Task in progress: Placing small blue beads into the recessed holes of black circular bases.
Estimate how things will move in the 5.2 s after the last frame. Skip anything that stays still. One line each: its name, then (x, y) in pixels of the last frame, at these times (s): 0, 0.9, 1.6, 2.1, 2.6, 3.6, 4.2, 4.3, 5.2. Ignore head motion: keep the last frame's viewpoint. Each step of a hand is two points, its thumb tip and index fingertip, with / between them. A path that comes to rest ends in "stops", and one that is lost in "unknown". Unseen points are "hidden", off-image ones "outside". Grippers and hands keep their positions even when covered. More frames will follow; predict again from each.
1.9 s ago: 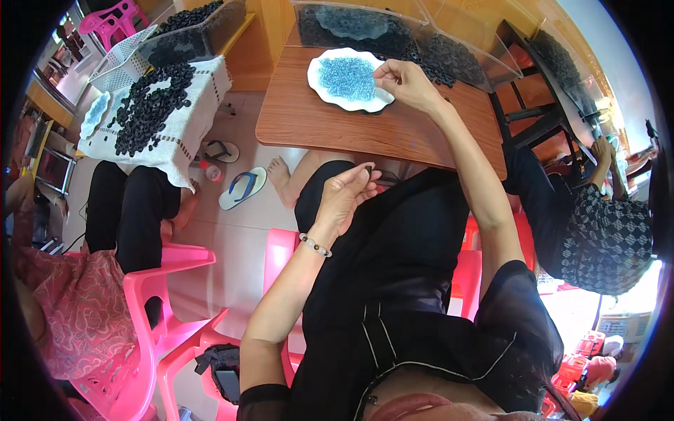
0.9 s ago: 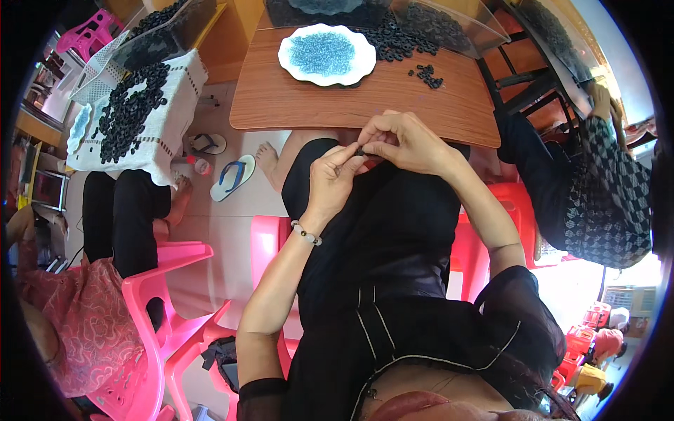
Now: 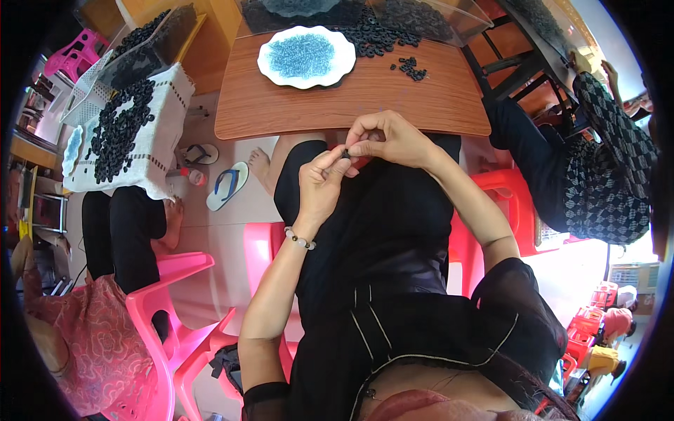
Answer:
black circular base: (345, 154) (346, 154) (342, 150) (340, 149) (341, 148) (348, 152) (355, 158) (355, 160) (370, 158)
left hand: (347, 160)/(349, 144) (350, 159)/(350, 146) (347, 156)/(348, 143) (342, 153)/(347, 142) (345, 153)/(348, 141) (350, 157)/(351, 144) (350, 163)/(355, 149) (350, 164)/(356, 150) (360, 163)/(367, 147)
right hand: (352, 153)/(351, 149) (367, 119)/(366, 123) (392, 62)/(392, 62) (384, 68)/(384, 67) (361, 148)/(357, 144) (361, 147)/(361, 147) (362, 154)/(366, 154) (361, 156)/(366, 156) (379, 153)/(360, 152)

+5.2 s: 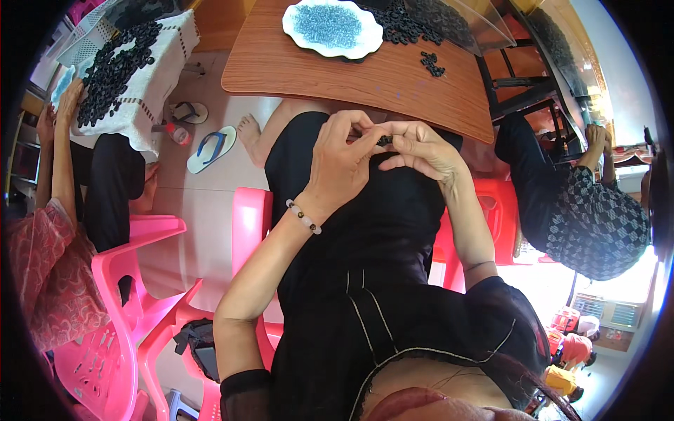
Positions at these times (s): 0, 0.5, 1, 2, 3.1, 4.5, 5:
black circular base: (383, 140) (390, 147) (371, 134) hidden hidden hidden hidden
left hand: (371, 143)/(383, 128) (376, 149)/(388, 134) (368, 145)/(366, 128) (366, 133)/(361, 126) (372, 147)/(369, 147) (365, 151)/(362, 148) (364, 151)/(362, 152)
right hand: (395, 137)/(372, 132) (402, 142)/(371, 139) (397, 114)/(369, 143) (405, 64)/(408, 62) (395, 42)/(395, 36) (399, 46)/(396, 46) (401, 46)/(400, 40)

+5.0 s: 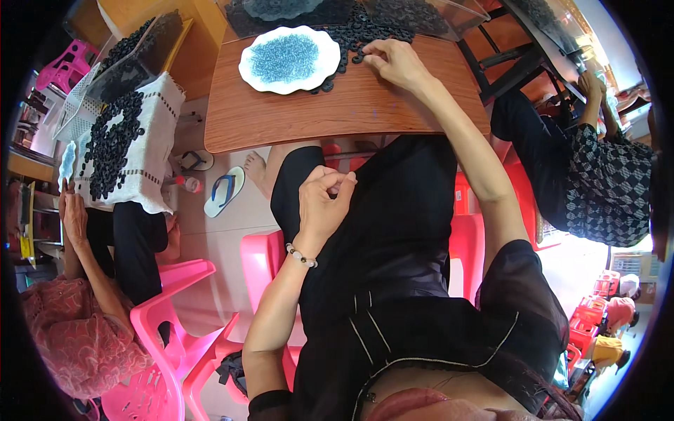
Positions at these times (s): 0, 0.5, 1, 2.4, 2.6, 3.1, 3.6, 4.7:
black circular base: hidden hidden (364, 169) (341, 157) (339, 156) (331, 155) (324, 156) (332, 155)
left hand: (352, 177)/(351, 179) (349, 170)/(347, 160) (354, 164)/(365, 159) (338, 161)/(347, 152) (339, 162)/(343, 146) (332, 160)/(338, 146) (311, 154)/(330, 146) (318, 154)/(330, 154)
right hand: (368, 58)/(366, 51) (363, 76)/(364, 70) (369, 161)/(366, 155) (327, 65)/(327, 64) (328, 61)/(329, 60) (355, 149)/(355, 145) (346, 170)/(344, 162) (345, 160)/(342, 155)

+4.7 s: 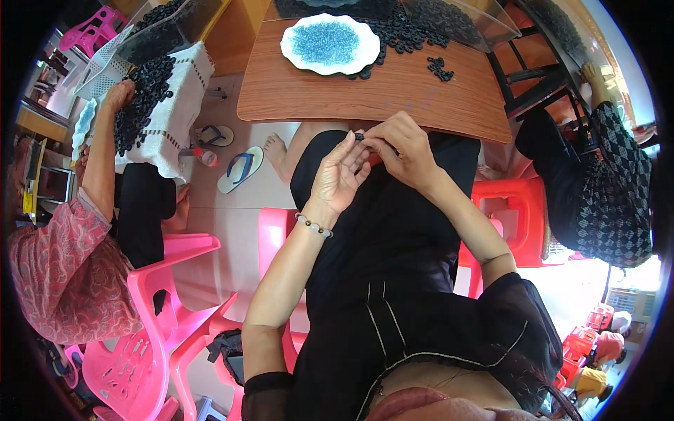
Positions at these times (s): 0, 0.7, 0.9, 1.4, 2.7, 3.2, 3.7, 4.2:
black circular base: (359, 137) (368, 140) (374, 146) (372, 153) (368, 146) (370, 145) (377, 147) (378, 149)
small black cap piece: hidden hidden hidden hidden hidden (428, 107) (405, 134) (392, 144)
left hand: (346, 133)/(358, 135) (360, 139)/(371, 143) (367, 147)/(378, 146) (366, 154)/(381, 153) (369, 150)/(376, 143) (371, 149)/(378, 143) (380, 153)/(384, 141) (381, 156)/(385, 141)
right hand: (372, 142)/(371, 135) (375, 146)/(373, 134) (381, 151)/(380, 142) (383, 158)/(387, 148) (453, 76)/(456, 74) (437, 102)/(425, 98) (412, 134)/(403, 128) (404, 143)/(395, 138)

